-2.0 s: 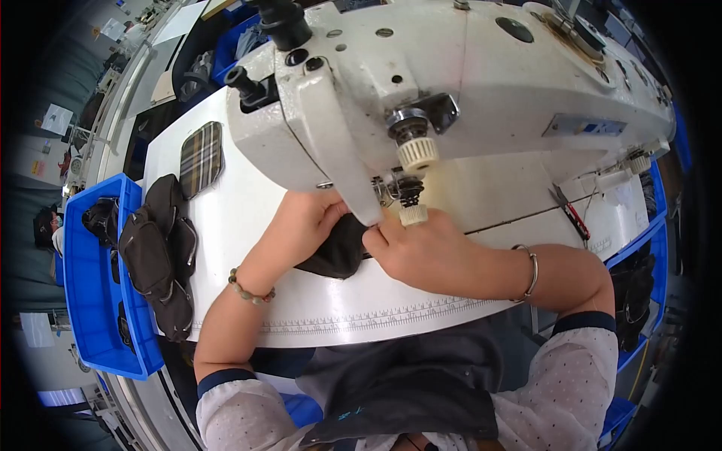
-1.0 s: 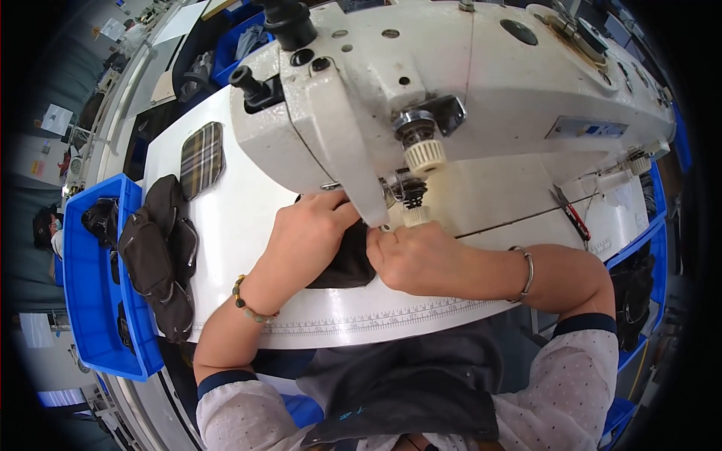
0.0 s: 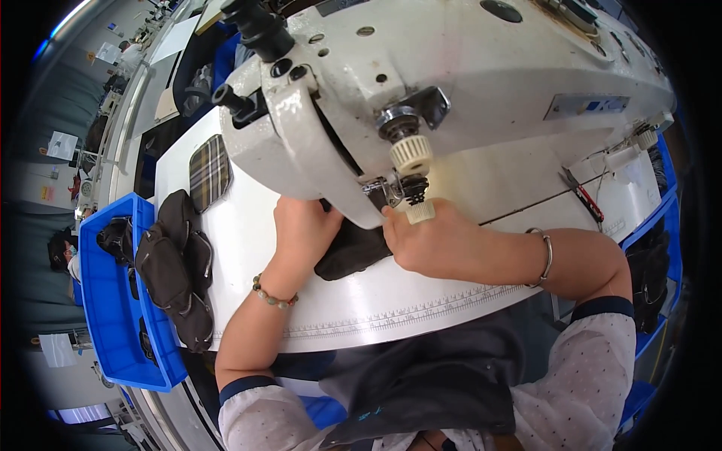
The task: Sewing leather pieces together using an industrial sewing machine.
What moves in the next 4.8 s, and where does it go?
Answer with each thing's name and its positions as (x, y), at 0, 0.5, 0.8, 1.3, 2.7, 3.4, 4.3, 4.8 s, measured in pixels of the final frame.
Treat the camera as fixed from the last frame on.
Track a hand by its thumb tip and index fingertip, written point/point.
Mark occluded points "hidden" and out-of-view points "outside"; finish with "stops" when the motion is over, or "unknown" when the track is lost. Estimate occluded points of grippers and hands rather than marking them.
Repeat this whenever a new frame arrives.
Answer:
dark zippered pouch: (354, 246) (350, 230) (347, 219) (515, 322) hidden hidden hidden hidden
plaid fabric panel: (210, 173) (210, 173) (210, 173) (218, 156) hidden (326, 246) stops
dark zippered pouch: (164, 268) (164, 268) (164, 268) (164, 268) (170, 263) (360, 370) (387, 352) (359, 381)
left hand: (343, 199)/(330, 184) (341, 187)/(328, 179) (239, 158)/(240, 154) (214, 156)/(211, 162) (162, 271)/(149, 280) (364, 319)/(359, 329) (382, 294)/(386, 315) (319, 302)/(334, 334)
right hand: (411, 244)/(414, 237) (408, 225)/(391, 206) (411, 224)/(404, 214) (565, 292)/(558, 272) unknown

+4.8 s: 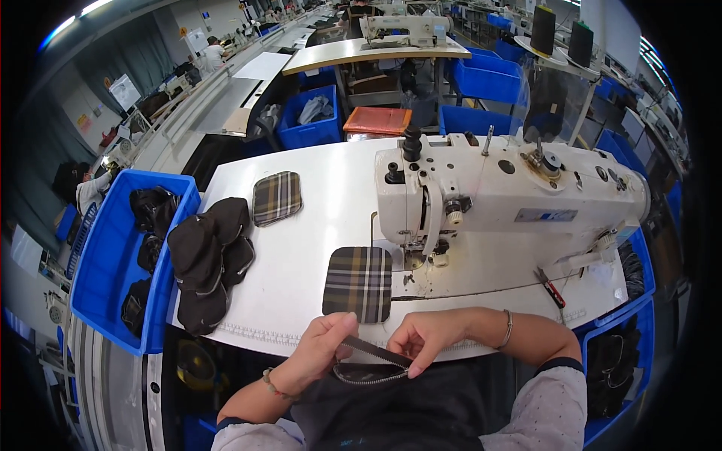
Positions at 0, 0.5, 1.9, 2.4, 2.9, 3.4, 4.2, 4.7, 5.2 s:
dark zippered pouch: (370, 368) (376, 337) (354, 294) (360, 292) (362, 293) (373, 279) (387, 259) (377, 243) (385, 255)
left hand: (349, 311)/(346, 343) (360, 303)/(360, 313) (377, 275)/(371, 267) (376, 269)/(373, 260) (378, 264)/(374, 256) (390, 243)/(396, 231) (382, 270)/(390, 250) (379, 266)/(391, 252) (386, 281)/(389, 258)
right hand: (410, 378)/(406, 369) (390, 337)/(387, 333) (398, 328)/(401, 321) (401, 314)/(395, 305) (400, 318)/(397, 306) (411, 297)/(406, 286) (411, 272)/(412, 264) (407, 271)/(419, 267) (417, 282)/(421, 284)

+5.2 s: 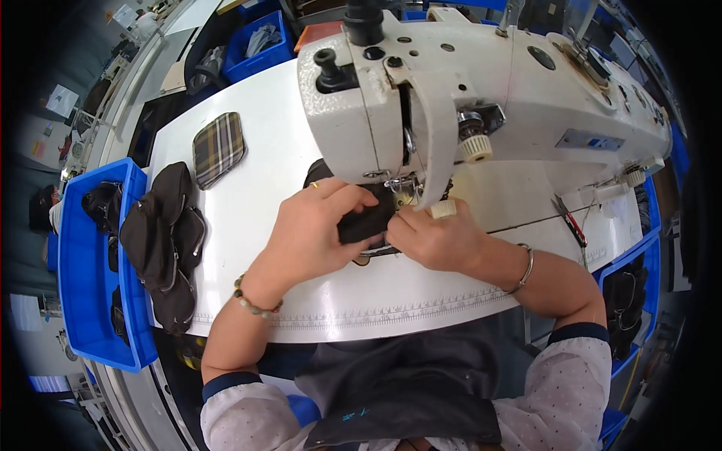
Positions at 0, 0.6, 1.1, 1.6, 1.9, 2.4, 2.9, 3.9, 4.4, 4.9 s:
dark zippered pouch: (357, 209) (353, 207) (347, 202) (348, 199) (348, 200) (343, 197) (337, 221) (355, 245) (352, 239) (348, 218)
left hand: (366, 236)/(365, 205) (371, 233)/(375, 219) (372, 231)/(379, 222) (372, 207)/(372, 194) (371, 212)/(372, 195) (373, 211)/(372, 195) (373, 198)/(372, 185) (372, 201)/(363, 195) (370, 196)/(363, 188) (372, 257)/(381, 237)
right hand: (407, 228)/(413, 231) (404, 242)/(409, 242) (406, 264)/(399, 240) (399, 238)/(400, 230) (411, 236)/(407, 222) (413, 231)/(394, 200) (418, 225)/(405, 206) (411, 241)/(391, 213) (412, 258)/(398, 232) (413, 282)/(396, 250)

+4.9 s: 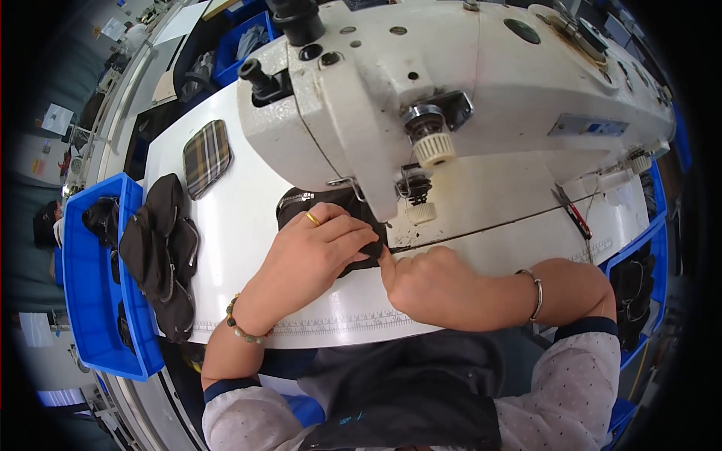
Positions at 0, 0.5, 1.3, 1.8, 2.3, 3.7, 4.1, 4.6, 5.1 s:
dark zippered pouch: (336, 221) (328, 205) (321, 200) (326, 203) (332, 210) (345, 252) (352, 241) (339, 230) (338, 229)
left hand: (362, 260)/(370, 239) (360, 230)/(368, 214) (359, 216)/(367, 205) (360, 220)/(365, 206) (356, 204)/(360, 188) (365, 197)/(349, 192) (354, 234)/(353, 206) (343, 262)/(371, 233) (351, 263)/(367, 243)
right hand: (407, 283)/(388, 250) (398, 254)/(391, 234) (394, 217)/(396, 219) (404, 242)/(387, 217) (407, 232)/(385, 207) (397, 238)/(379, 215) (401, 221)/(398, 214) (402, 281)/(386, 253) (401, 288)/(390, 264)

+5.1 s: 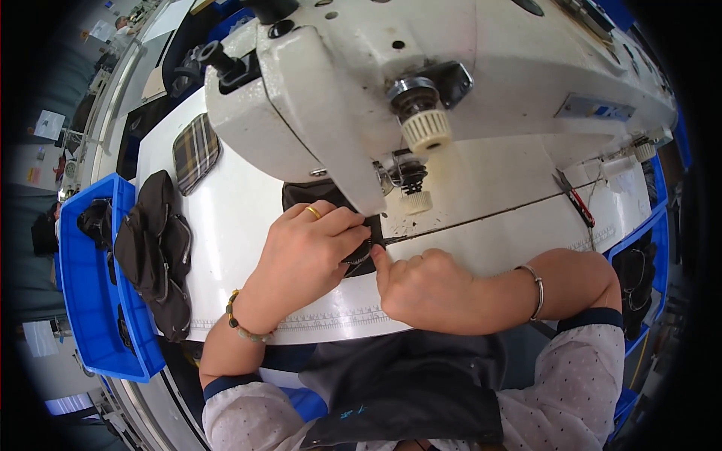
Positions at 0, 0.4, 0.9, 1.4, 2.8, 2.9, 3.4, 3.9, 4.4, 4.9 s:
dark zippered pouch: (332, 220) (329, 204) (327, 193) (329, 194) (321, 198) (331, 195) (335, 198) (342, 195) (321, 199) (303, 199)
left hand: (346, 254)/(361, 234) (343, 227)/(360, 207) (347, 226)/(365, 211) (341, 225)/(364, 209) (291, 187)/(299, 186) (302, 198)/(312, 194) (333, 204)/(340, 190) (341, 232)/(362, 206) (346, 233)/(363, 209) (352, 226)/(360, 208)
right hand: (398, 279)/(387, 255) (398, 247)/(386, 227) (401, 237)/(394, 222) (393, 246)/(378, 224) (349, 238)/(355, 234) (351, 239)/(357, 233) (349, 242)/(358, 235) (386, 252)/(371, 224) (387, 250)/(385, 236) (389, 231)/(392, 226)

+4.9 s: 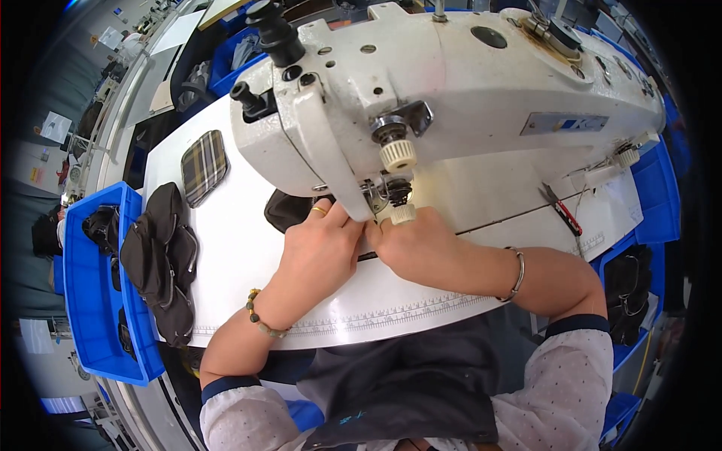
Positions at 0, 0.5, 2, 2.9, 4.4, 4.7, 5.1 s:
dark zippered pouch: (305, 214) (305, 216) (309, 224) (309, 215) (329, 251) (333, 252) (340, 249)
left hand: (350, 239)/(357, 223) (340, 232)/(355, 213) (349, 250)/(365, 234) (337, 233)/(352, 213) (333, 222)/(348, 209) (328, 222)/(352, 210) (336, 221)/(359, 207)
right hand: (384, 244)/(387, 240) (378, 249)/(376, 241) (387, 263)/(378, 249) (386, 247)/(389, 245) (390, 242)/(391, 241) stops

